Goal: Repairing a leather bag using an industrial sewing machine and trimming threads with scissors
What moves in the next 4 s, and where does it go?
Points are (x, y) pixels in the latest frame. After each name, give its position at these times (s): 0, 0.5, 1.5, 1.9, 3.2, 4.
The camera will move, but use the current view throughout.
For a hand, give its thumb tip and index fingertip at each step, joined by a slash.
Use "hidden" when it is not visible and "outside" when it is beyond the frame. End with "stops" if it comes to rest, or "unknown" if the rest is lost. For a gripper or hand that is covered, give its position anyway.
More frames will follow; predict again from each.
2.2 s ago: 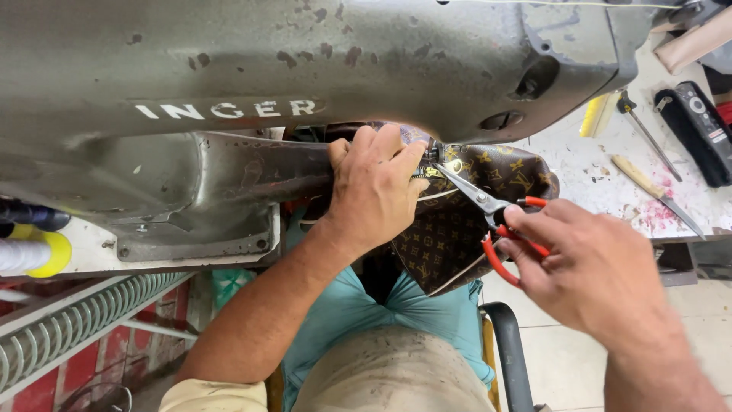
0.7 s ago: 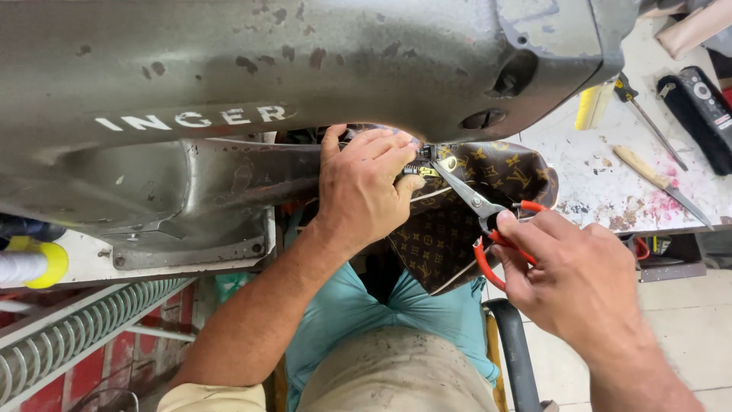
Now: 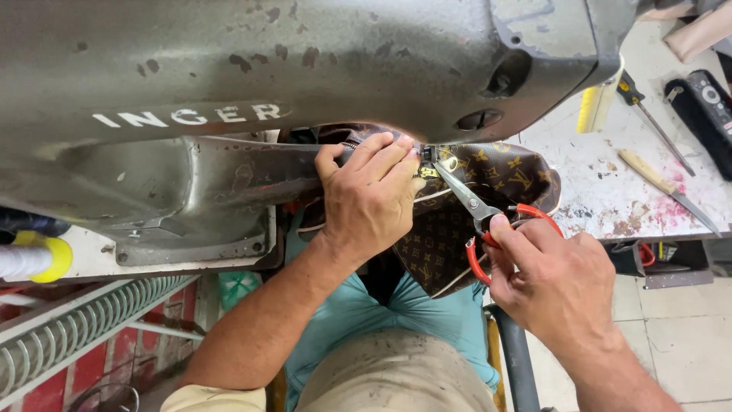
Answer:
red-handled scissors: (483, 214) (490, 213) (496, 205) (495, 204) (569, 232) (599, 196)
right hand: (500, 247)/(495, 226) (499, 249)/(502, 226) (510, 234)/(509, 218) (513, 237)/(510, 216) (570, 267)/(582, 239) (440, 160)/(455, 165)

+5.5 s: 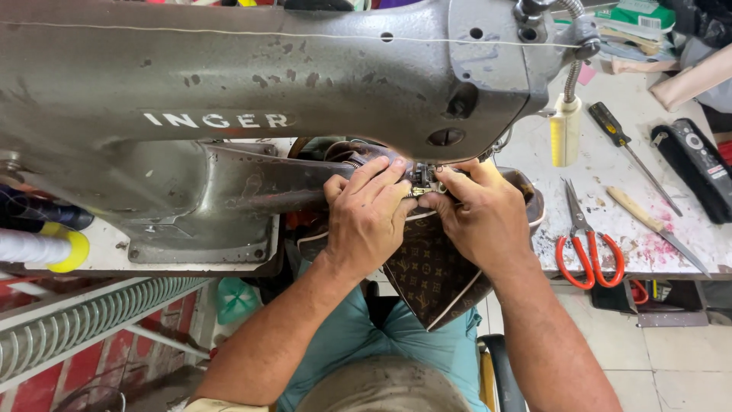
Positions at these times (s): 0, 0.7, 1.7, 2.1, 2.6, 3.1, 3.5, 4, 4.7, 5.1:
left hand: (420, 199)/(409, 188) (413, 201)/(399, 173) (268, 187)/(236, 178) (247, 207)/(228, 199) (387, 216)/(382, 193) (420, 202)/(409, 174) stops
right hand: (424, 193)/(435, 174) (412, 195)/(431, 183) (424, 203)/(438, 203) (395, 197)/(414, 193) (419, 205)/(422, 196) (406, 193)/(427, 198) (419, 197)/(447, 208) (408, 189)/(443, 200) stops

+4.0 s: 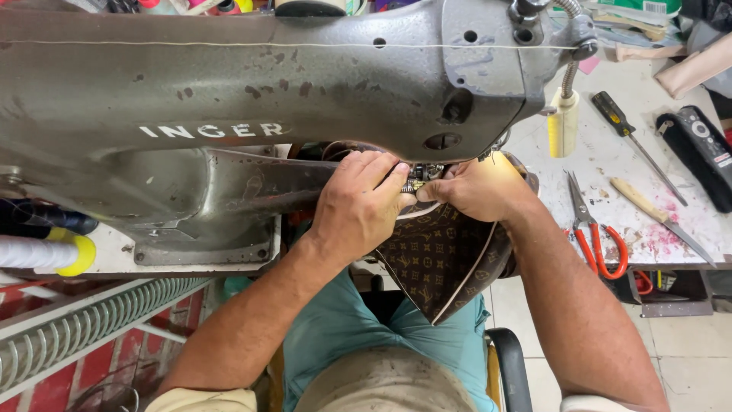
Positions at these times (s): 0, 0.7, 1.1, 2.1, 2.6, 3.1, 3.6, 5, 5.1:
red-handled scissors: (584, 219) (584, 219) (584, 219) (584, 219) (584, 219) (588, 220) (630, 240) (457, 248) (472, 247)
right hand: (409, 184)/(444, 193) (409, 184)/(443, 195) (411, 186)/(444, 195) (410, 192)/(449, 201) (462, 196)/(477, 176) (569, 239)/(581, 228) (630, 272)/(634, 250) (462, 269)/(466, 243) (480, 269)/(479, 244)

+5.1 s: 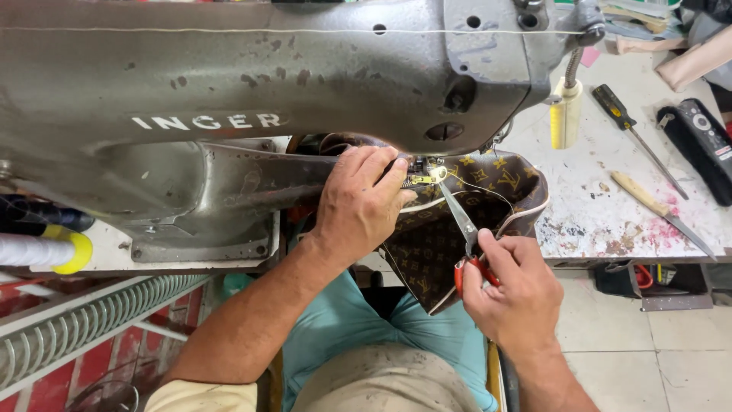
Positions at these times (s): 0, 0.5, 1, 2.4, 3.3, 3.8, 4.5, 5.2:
red-handled scissors: (472, 239) (447, 232) (472, 226) (467, 214) (473, 209) (477, 216) (480, 202) (476, 206)
left hand: (414, 193)/(405, 163) (421, 188)/(406, 158) (419, 191)/(407, 159) (419, 189)/(413, 158) (419, 190)/(414, 158) (419, 192)/(413, 161) (419, 191)/(414, 158) (422, 179)/(414, 163)
right hand: (480, 261)/(479, 236) (452, 244)/(454, 223) (472, 257)/(479, 227) (468, 246)/(478, 222) (473, 243)/(487, 228) (479, 250)/(485, 223) (494, 232)/(490, 221) (486, 245)/(489, 223)

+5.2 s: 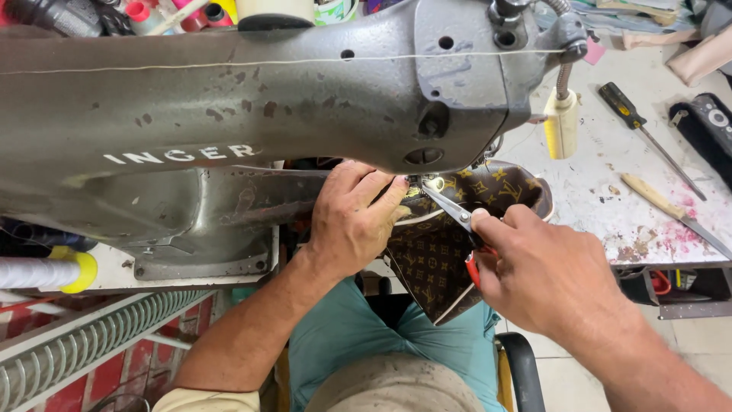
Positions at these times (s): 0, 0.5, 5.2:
red-handled scissors: (469, 222) (467, 221) (608, 222)
left hand: (411, 196)/(402, 181) (416, 196)/(401, 183) (224, 330)/(202, 307)
right hand: (481, 262)/(484, 239) (477, 262)/(484, 236) (421, 202)/(437, 175)

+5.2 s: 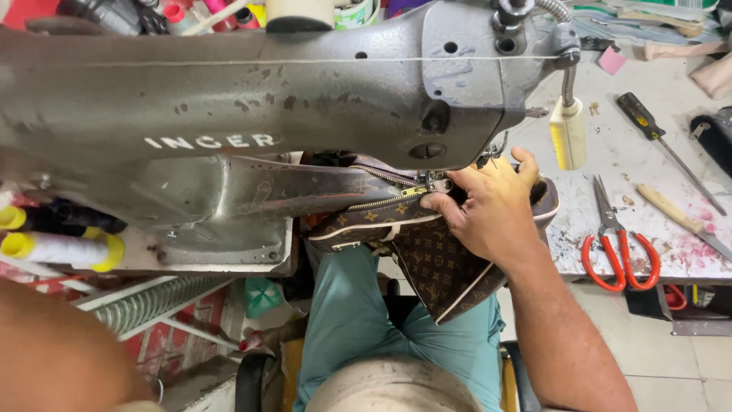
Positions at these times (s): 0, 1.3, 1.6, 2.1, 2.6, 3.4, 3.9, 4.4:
red-handled scissors: (611, 227) (611, 227) (611, 225) (624, 236) (480, 241) (476, 227) (476, 228) (572, 251)
brown monogram leather bag: (435, 235) (438, 236) (452, 236) (451, 239) (446, 239) (445, 235) (447, 238) (452, 235)
left hand: (231, 298)/(212, 277) (416, 188)/(413, 180) (410, 188)/(412, 179) (410, 191)/(411, 178) (410, 191)/(412, 180) (411, 188)/(412, 184) (419, 196)/(413, 178) (422, 197)/(412, 176)
right hand: (426, 200)/(442, 174) (461, 222)/(486, 208) (584, 252)/(596, 241) (619, 269)/(633, 249) (494, 272)/(493, 241) (495, 271)/(488, 241) (497, 272)/(487, 242) (578, 290)/(582, 253)

